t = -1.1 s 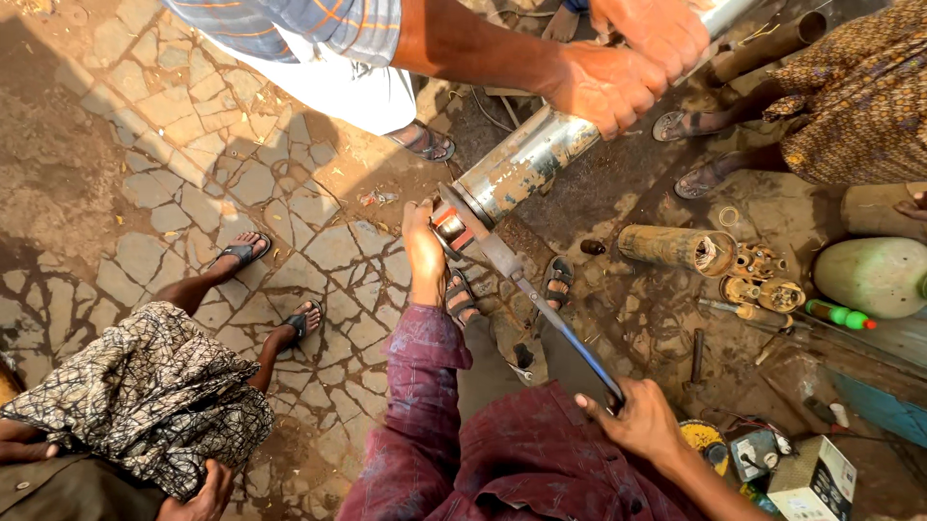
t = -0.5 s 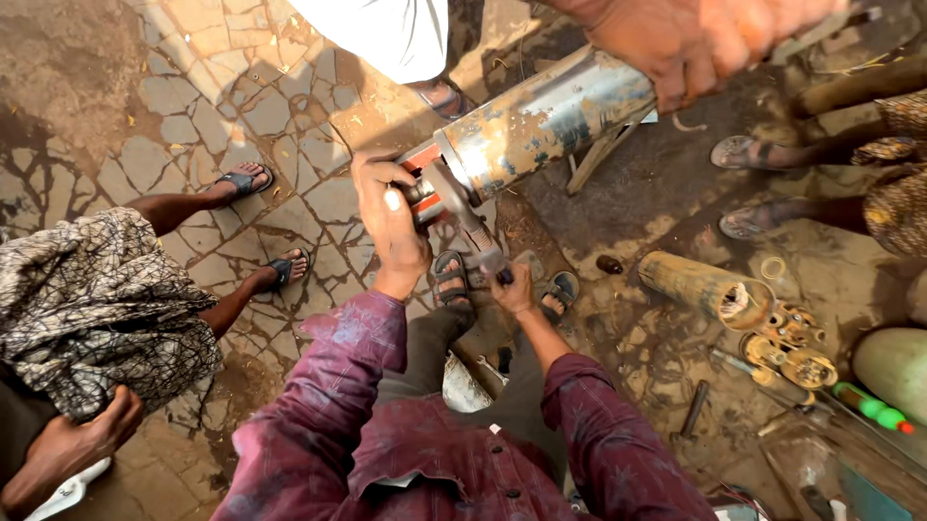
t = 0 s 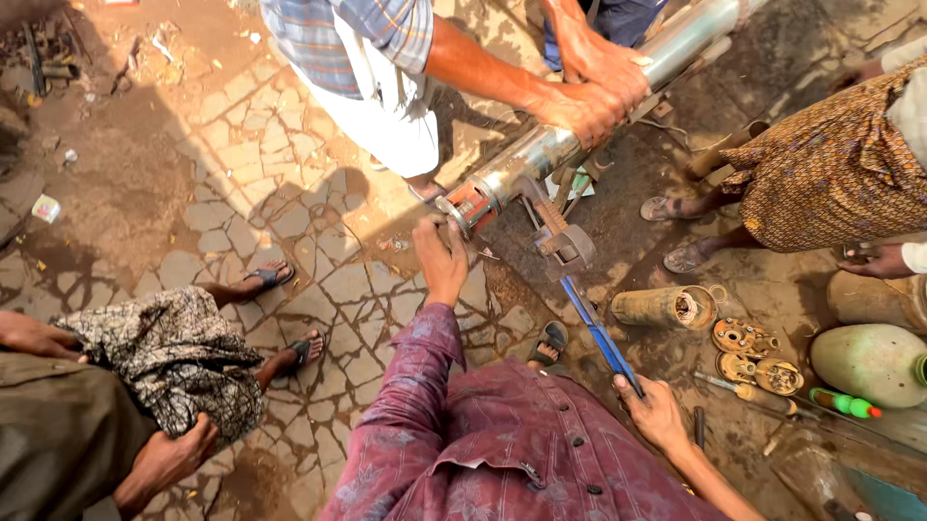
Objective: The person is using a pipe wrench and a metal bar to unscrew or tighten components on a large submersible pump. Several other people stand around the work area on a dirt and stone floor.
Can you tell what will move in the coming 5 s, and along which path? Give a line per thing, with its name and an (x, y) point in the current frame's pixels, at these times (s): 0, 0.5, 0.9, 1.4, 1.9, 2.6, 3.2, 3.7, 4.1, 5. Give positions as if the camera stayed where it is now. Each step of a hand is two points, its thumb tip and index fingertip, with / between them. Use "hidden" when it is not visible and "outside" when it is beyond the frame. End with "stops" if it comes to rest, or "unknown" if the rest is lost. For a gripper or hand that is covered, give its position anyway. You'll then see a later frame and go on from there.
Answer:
blue-handled pipe wrench: (574, 287) (582, 311) (576, 309) (540, 258) (537, 253) (551, 274) (522, 282) (465, 287) (493, 283) (551, 235)
steel submersible pump with red end fitting: (558, 142) (560, 138) (556, 150) (543, 145) (553, 154) (556, 161) (543, 165) (525, 142) (543, 140) (556, 143)
left hand: (453, 219)/(442, 213) (464, 209)/(455, 196) (444, 207)/(460, 224) (439, 218)/(442, 227) (426, 220)/(430, 220) (445, 208)/(467, 216) (435, 215)/(445, 217) (427, 203)/(427, 201) (450, 207)/(433, 195) (475, 202)/(445, 207)
right hand: (617, 377)/(627, 398) (591, 418)/(593, 437) (600, 414)/(604, 419) (598, 348)/(608, 351) (615, 337)/(639, 357) (619, 350)/(646, 370) (565, 371)/(600, 382) (495, 298)/(499, 295) (513, 333)/(516, 328) (632, 296)/(667, 306)

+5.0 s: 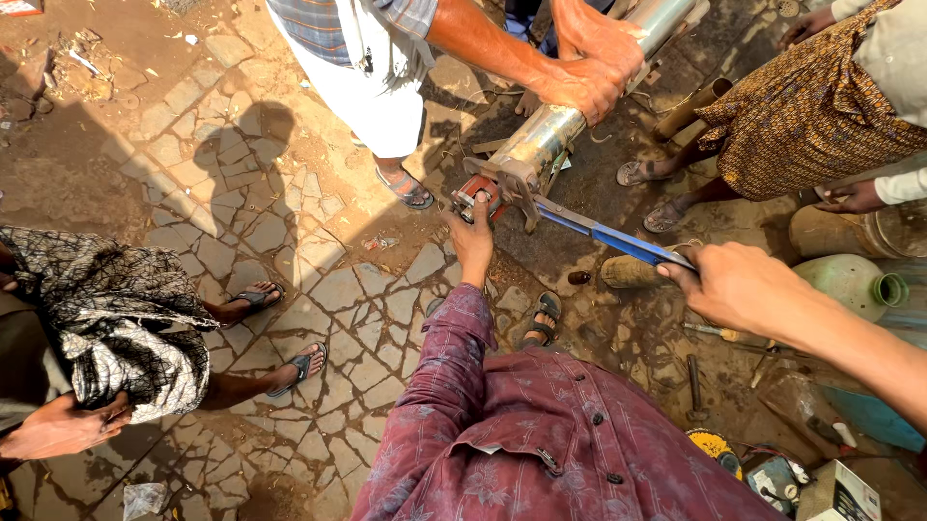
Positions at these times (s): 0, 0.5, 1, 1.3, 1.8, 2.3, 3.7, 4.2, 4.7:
blue-handled pipe wrench: (572, 220) (564, 252) (531, 286) (504, 297) (491, 292) (474, 282) (601, 416) (594, 409) (587, 403)
steel submersible pump with red end fitting: (556, 127) (547, 145) (528, 150) (515, 168) (517, 180) (512, 165) (543, 156) (519, 157) (472, 140)
left hand: (482, 195)/(448, 203) (445, 198)/(475, 202) (412, 197)/(446, 204) (411, 207)/(433, 208) (404, 219)/(416, 218) (400, 219)/(412, 217) (442, 222)/(452, 243) (426, 236)/(411, 238) (363, 232)/(360, 227)
right hand: (665, 273)/(698, 279) (639, 337)/(705, 361) (580, 366)/(606, 373) (550, 358)/(575, 371) (534, 346)/(536, 347) (519, 329)/(521, 334) (596, 448)/(597, 486) (599, 423)/(602, 455) (586, 426)/(588, 450)

